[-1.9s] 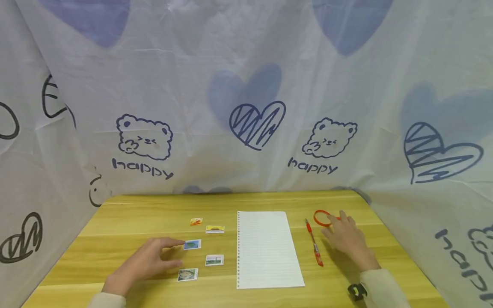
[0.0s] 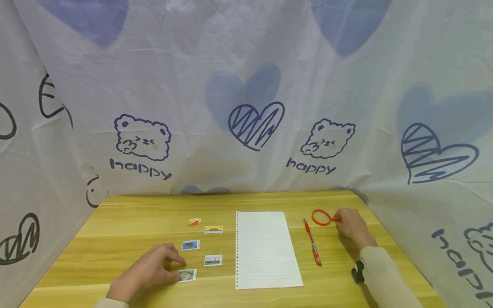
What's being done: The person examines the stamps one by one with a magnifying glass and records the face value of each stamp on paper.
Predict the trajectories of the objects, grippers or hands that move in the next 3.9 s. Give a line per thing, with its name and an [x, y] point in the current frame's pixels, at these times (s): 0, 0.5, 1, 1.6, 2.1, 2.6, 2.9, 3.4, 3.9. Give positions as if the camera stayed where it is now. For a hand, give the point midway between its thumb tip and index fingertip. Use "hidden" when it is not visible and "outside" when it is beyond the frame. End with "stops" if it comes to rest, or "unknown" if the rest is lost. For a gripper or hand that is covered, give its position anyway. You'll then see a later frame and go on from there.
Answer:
red magnifying glass: [329, 220] [329, 220] [327, 218] [304, 210] [282, 215] [267, 223] [259, 226] [247, 231] [240, 237]
right hand: [330, 218] [330, 220] [328, 219] [307, 211] [288, 215] [273, 222] [265, 224] [254, 228] [247, 233]

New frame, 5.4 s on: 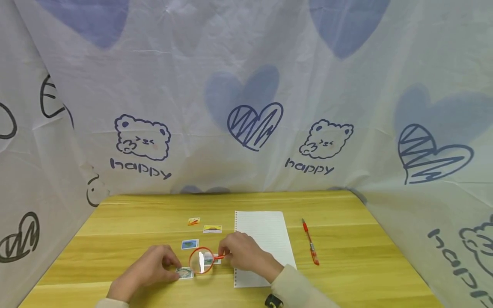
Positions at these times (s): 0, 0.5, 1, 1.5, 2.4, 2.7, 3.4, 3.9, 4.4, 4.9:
red magnifying glass: [213, 258] [208, 263] [206, 266] [204, 268] [203, 267] [203, 267] [204, 269] [207, 265] [220, 251] [239, 238]
right hand: [225, 252] [220, 255] [217, 259] [216, 261] [215, 261] [215, 261] [215, 262] [218, 259] [229, 246] [246, 234]

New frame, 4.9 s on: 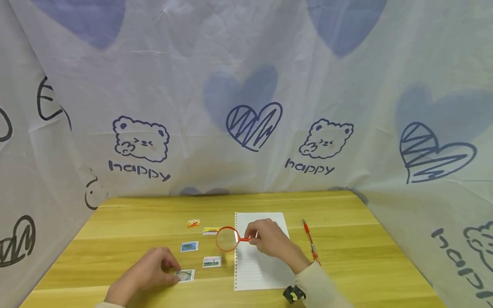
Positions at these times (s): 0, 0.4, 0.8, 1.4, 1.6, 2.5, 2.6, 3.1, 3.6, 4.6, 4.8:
red magnifying glass: [239, 240] [258, 233] [275, 228] [296, 221] [302, 219] [329, 220] [331, 220] [338, 223] [342, 227] [345, 228] [345, 228]
right hand: [246, 236] [264, 231] [280, 227] [300, 220] [306, 218] [331, 220] [333, 221] [340, 223] [344, 226] [347, 228] [347, 228]

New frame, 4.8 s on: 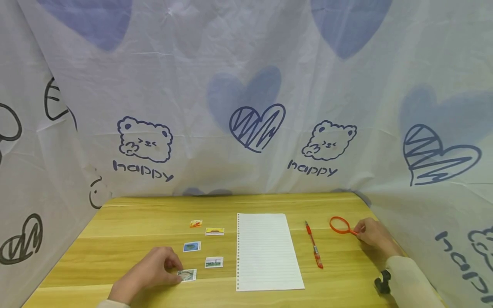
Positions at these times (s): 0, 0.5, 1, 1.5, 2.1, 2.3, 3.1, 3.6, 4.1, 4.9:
red pen: [314, 245] [314, 245] [314, 245] [314, 245] [314, 245] [315, 245] [311, 245] [311, 245] [300, 228] [295, 207]
left hand: [184, 270] [198, 254] [230, 244] [240, 250] stops
right hand: [350, 230] [344, 217] [322, 219] [308, 223] [308, 225] [307, 226] [307, 227] [307, 228] [304, 224] [292, 218]

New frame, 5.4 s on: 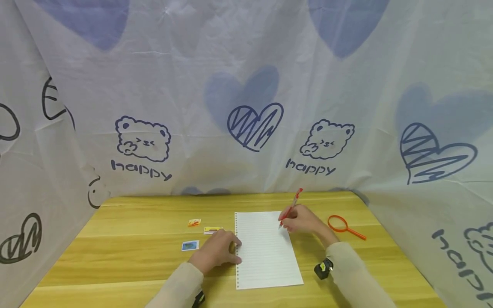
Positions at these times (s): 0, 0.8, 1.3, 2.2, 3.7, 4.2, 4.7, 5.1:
red pen: [292, 206] [282, 214] [277, 216] [272, 218] [262, 213] [262, 212] [263, 213] [266, 213]
right hand: [279, 218] [265, 220] [260, 222] [256, 225] [246, 220] stops

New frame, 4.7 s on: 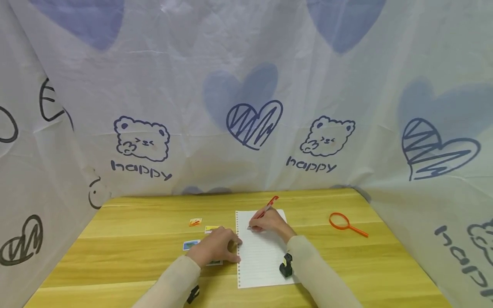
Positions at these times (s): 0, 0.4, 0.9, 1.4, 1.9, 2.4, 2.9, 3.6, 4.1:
red pen: [263, 211] [267, 211] [266, 212] [268, 211] [267, 211] [270, 210] [274, 215] [286, 224] [299, 229]
right hand: [249, 220] [250, 219] [250, 220] [252, 219] [252, 221] [252, 217] [263, 214] [279, 212] [293, 215]

